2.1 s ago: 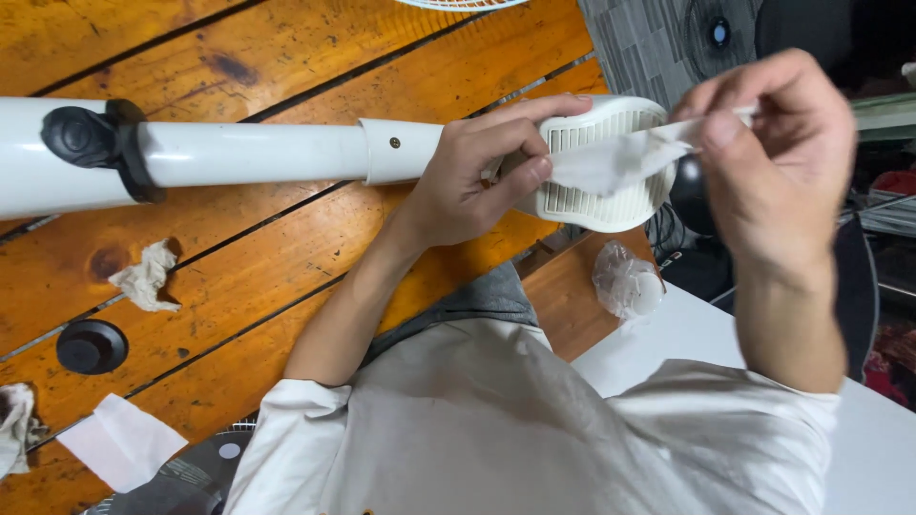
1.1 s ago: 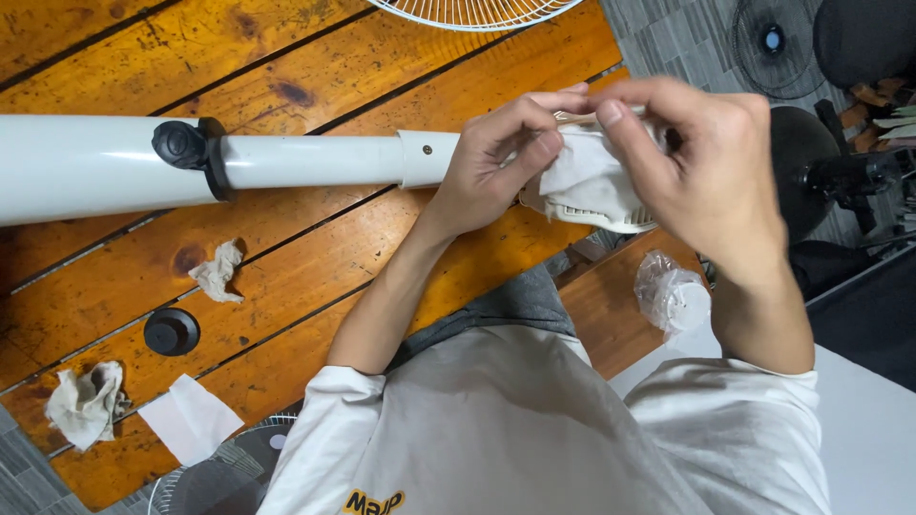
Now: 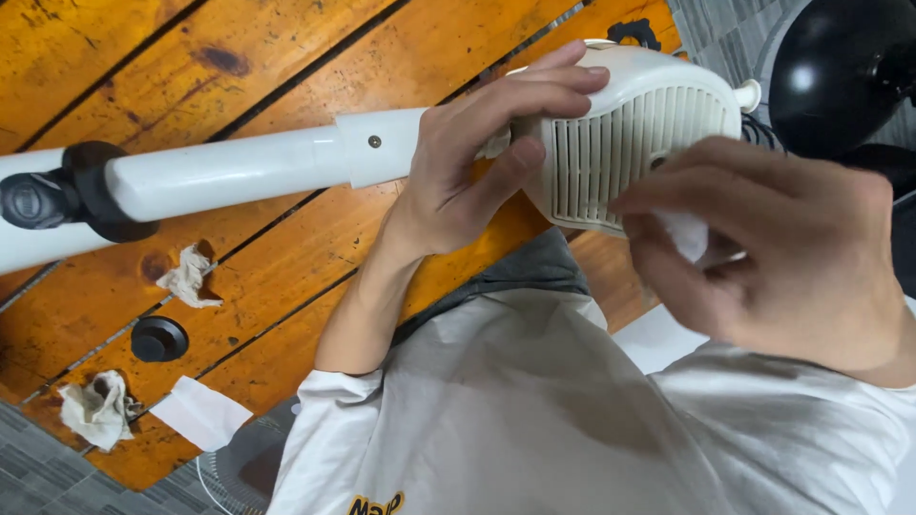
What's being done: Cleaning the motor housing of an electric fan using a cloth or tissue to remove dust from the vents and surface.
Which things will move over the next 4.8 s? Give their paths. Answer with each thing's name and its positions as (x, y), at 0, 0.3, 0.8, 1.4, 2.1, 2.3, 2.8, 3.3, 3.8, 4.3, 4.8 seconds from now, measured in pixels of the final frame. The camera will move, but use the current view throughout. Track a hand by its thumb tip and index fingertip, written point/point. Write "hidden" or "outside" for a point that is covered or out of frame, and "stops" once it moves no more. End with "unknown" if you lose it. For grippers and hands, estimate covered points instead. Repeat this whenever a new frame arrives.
white cleaning tissue: (684, 233) (653, 235) (632, 232) (613, 233) (628, 227) (633, 225) (643, 220) (622, 225) (616, 228) (632, 211) (642, 201)
white pedestal fan body with motor housing: (375, 146) (363, 151) (364, 150) (368, 146) (369, 145) (364, 147) (362, 152) (365, 150) (380, 140) (391, 136) (391, 135)
left hand: (533, 136)/(581, 108) (527, 137)/(579, 112) (538, 180)/(573, 113) (537, 180)/(563, 117) (536, 205)/(561, 122) (541, 202)/(554, 125) (556, 204)/(562, 126) (557, 213)/(574, 115) (580, 198)/(581, 112) (595, 193)/(567, 112) (603, 217)/(570, 97)
right hand: (653, 201)/(630, 218) (631, 225)/(613, 225) (609, 224)/(602, 216) (588, 210)/(586, 197) (590, 220)/(571, 209) (579, 219)/(577, 208) (596, 219)/(596, 211) (599, 182)/(594, 192) (586, 196)/(590, 199) (620, 193)/(607, 138) (587, 157)/(626, 143)

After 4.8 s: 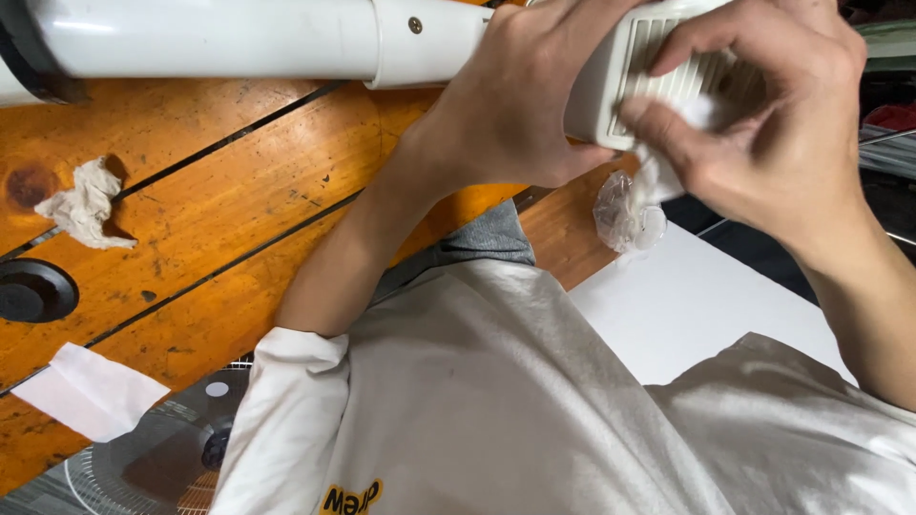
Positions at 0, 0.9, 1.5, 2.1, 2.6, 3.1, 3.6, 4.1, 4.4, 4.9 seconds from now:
white cleaning tissue: (676, 140) (677, 142) (688, 130) (691, 121) (678, 135) (673, 95) (684, 80) (674, 96) (669, 131) (663, 181)
left hand: (627, 158)/(649, 7) (615, 130)/(633, 6) (627, 132)/(623, 36) (630, 148)/outside (627, 151)/outside (642, 129)/outside (630, 116)/outside (613, 135)/outside (647, 146)/outside (609, 130)/outside
right hand: (624, 91)/(670, 77) (625, 118)/(664, 112) (636, 108)/(675, 51) (623, 117)/(650, 24) (620, 110)/(655, 19) (643, 3)/(672, 9) (605, 120)/(639, 48) (585, 140)/(606, 42) (585, 159)/(611, 74) (588, 160)/(587, 150)

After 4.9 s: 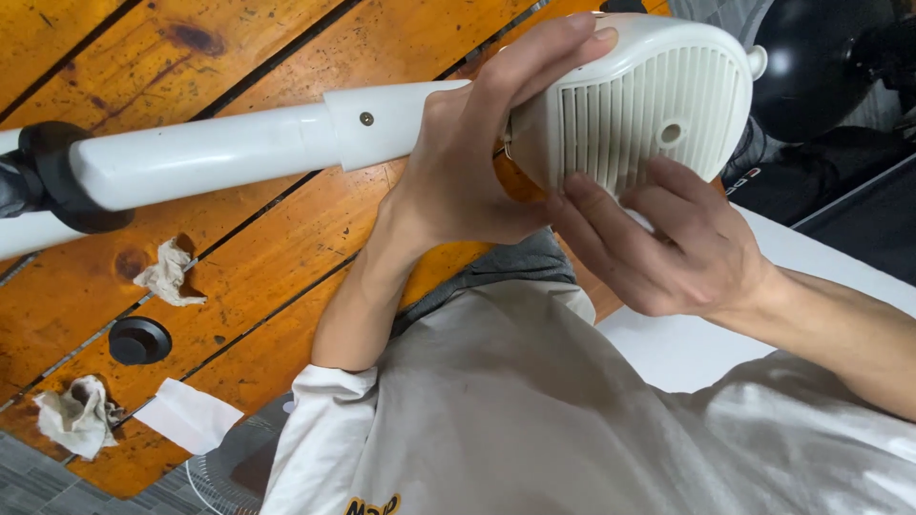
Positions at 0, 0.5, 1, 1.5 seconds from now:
white cleaning tissue: (640, 222) (713, 204) (798, 183) (692, 207)
white pedestal fan body with motor housing: (366, 124) (372, 116) (384, 117) (369, 129)
left hand: (581, 173)/(570, 35) (597, 174)/(565, 43) (607, 179)/(569, 46) (597, 190)/(582, 45)
right hand: (564, 205)/(554, 199) (619, 265)/(592, 249) (694, 169)/(705, 174) (629, 184)/(622, 182)

